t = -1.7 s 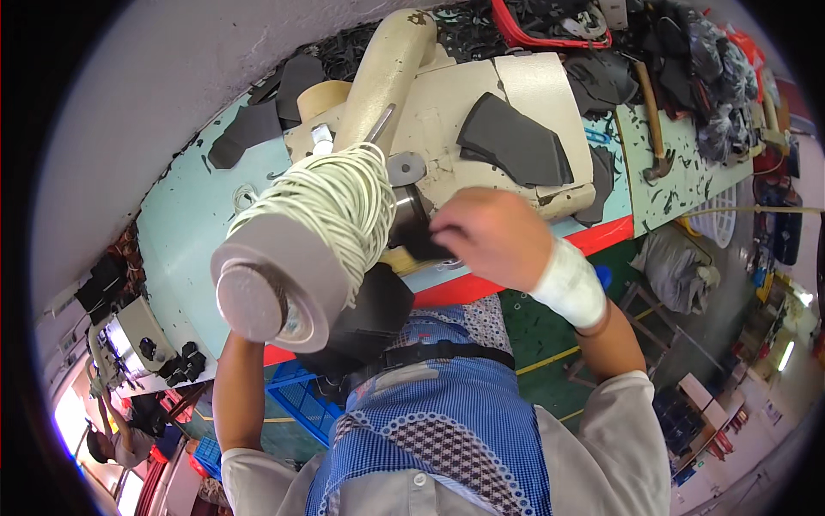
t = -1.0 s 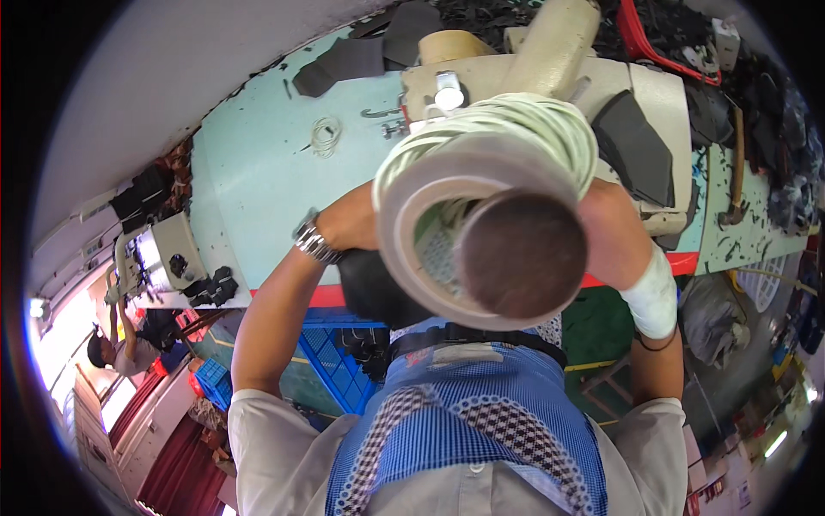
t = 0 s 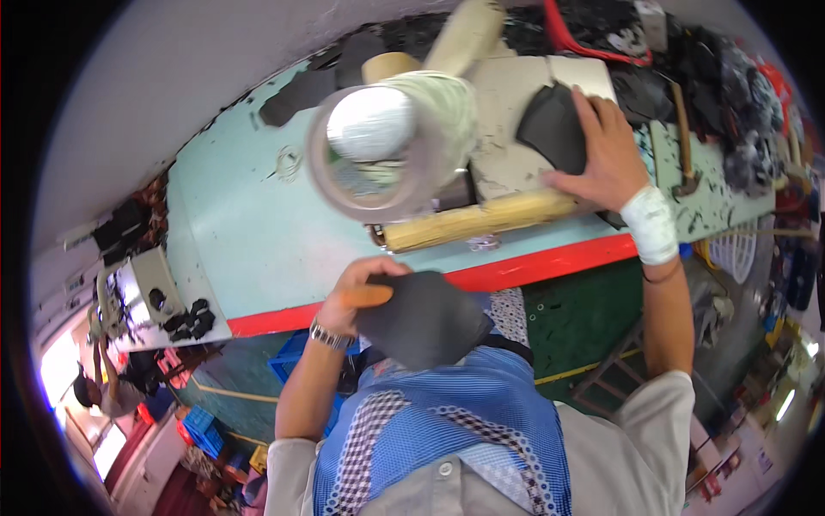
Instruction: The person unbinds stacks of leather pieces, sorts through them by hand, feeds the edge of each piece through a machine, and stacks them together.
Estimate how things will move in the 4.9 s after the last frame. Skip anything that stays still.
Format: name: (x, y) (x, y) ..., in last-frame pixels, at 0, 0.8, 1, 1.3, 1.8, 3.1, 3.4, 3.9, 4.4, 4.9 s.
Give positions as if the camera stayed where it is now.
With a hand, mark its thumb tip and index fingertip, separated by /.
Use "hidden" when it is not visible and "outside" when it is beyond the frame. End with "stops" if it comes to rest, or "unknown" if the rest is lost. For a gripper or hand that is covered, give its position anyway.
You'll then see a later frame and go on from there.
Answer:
stack of dark leather pieces: (423, 319) (360, 273) (368, 286) (361, 278) hidden (373, 282) (360, 278) (390, 300) (410, 314) (362, 277)
left hand: (388, 288)/(402, 268) (379, 224)/(388, 211) (408, 218)/(416, 202) (415, 217)/(421, 182) (381, 246)/(394, 208) (372, 221)/(389, 213) (400, 217)/(408, 172) (364, 282)/(372, 257) (366, 272)/(365, 261) (379, 227)/(401, 194)
right hand: (560, 161)/(579, 86) (521, 238)/(517, 220) (498, 225)/(490, 209) (499, 224)/(491, 209) (494, 211)/(484, 191) (483, 206)/(470, 179) (495, 229)/(485, 216) (476, 220)/(469, 203) (477, 240)/(484, 232) (513, 214)/(502, 190)

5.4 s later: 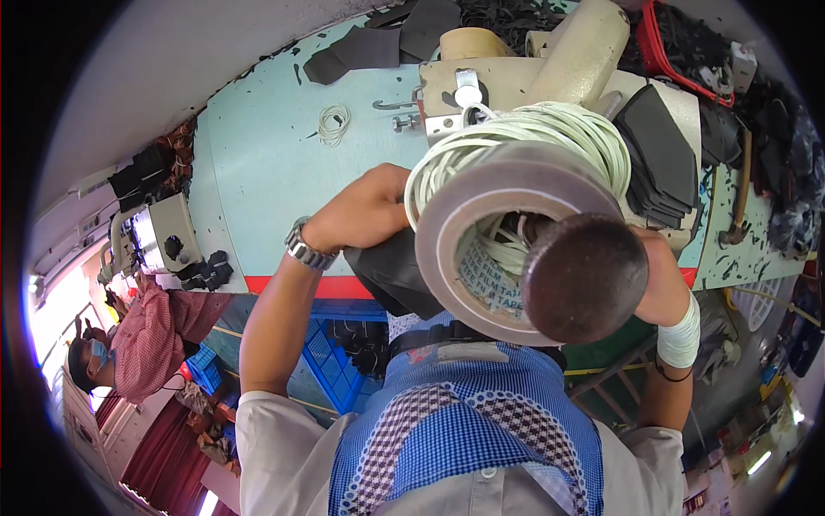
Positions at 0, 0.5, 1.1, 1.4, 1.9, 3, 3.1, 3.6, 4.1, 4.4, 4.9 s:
stack of dark leather pieces: (393, 273) (379, 276) (396, 291) (460, 324) (428, 274) (453, 264) (442, 276) hidden hidden hidden hidden
stack of dark leather pieces: (659, 155) (659, 155) (659, 155) (659, 155) (659, 155) (659, 155) (659, 155) (659, 155) (657, 156) (657, 169) (569, 336)
single dark leather piece: hidden hidden hidden hidden hidden (531, 230) (558, 217) hidden hidden hidden hidden
left hand: (433, 225)/(446, 211) (433, 230)/(454, 195) (421, 238)/(435, 198) (408, 276)/(415, 265) (427, 233)/(441, 209) (431, 196)/(438, 157) (417, 195)/(421, 155) (460, 208)/(441, 196) (615, 234)/(613, 214) (679, 148)/(665, 135) (563, 347)/(567, 301)
right hand: (592, 267)/(587, 250) (593, 264)/(587, 245) (567, 227)/(562, 204) (672, 173)/(695, 156) (640, 176)/(672, 149) (546, 222)/(542, 206) (582, 230)/(577, 210) (555, 204)/(560, 191) (675, 145)/(688, 123) (677, 186)/(670, 159) (623, 244)/(628, 234)

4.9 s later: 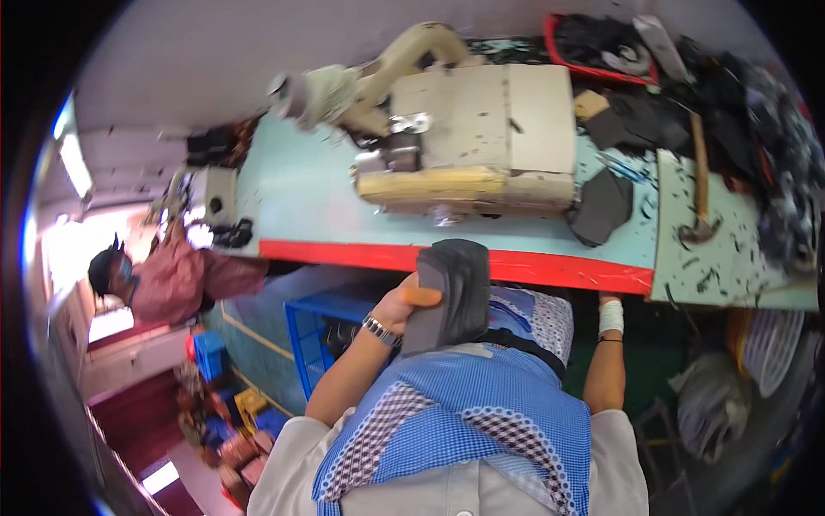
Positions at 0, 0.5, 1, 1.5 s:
stack of dark leather pieces: (450, 294) (427, 318) (442, 306) (449, 293)
small pile of dark leather pieces: (601, 206) (601, 206) (576, 196) (409, 391)
left hand: (434, 294)/(455, 267) (398, 319)/(421, 290) (433, 297)/(443, 276) (441, 248)/(488, 243)
right hand: (587, 270)/(594, 262) (568, 298)/(574, 292) (579, 191)/(588, 198) (520, 303)/(488, 286)

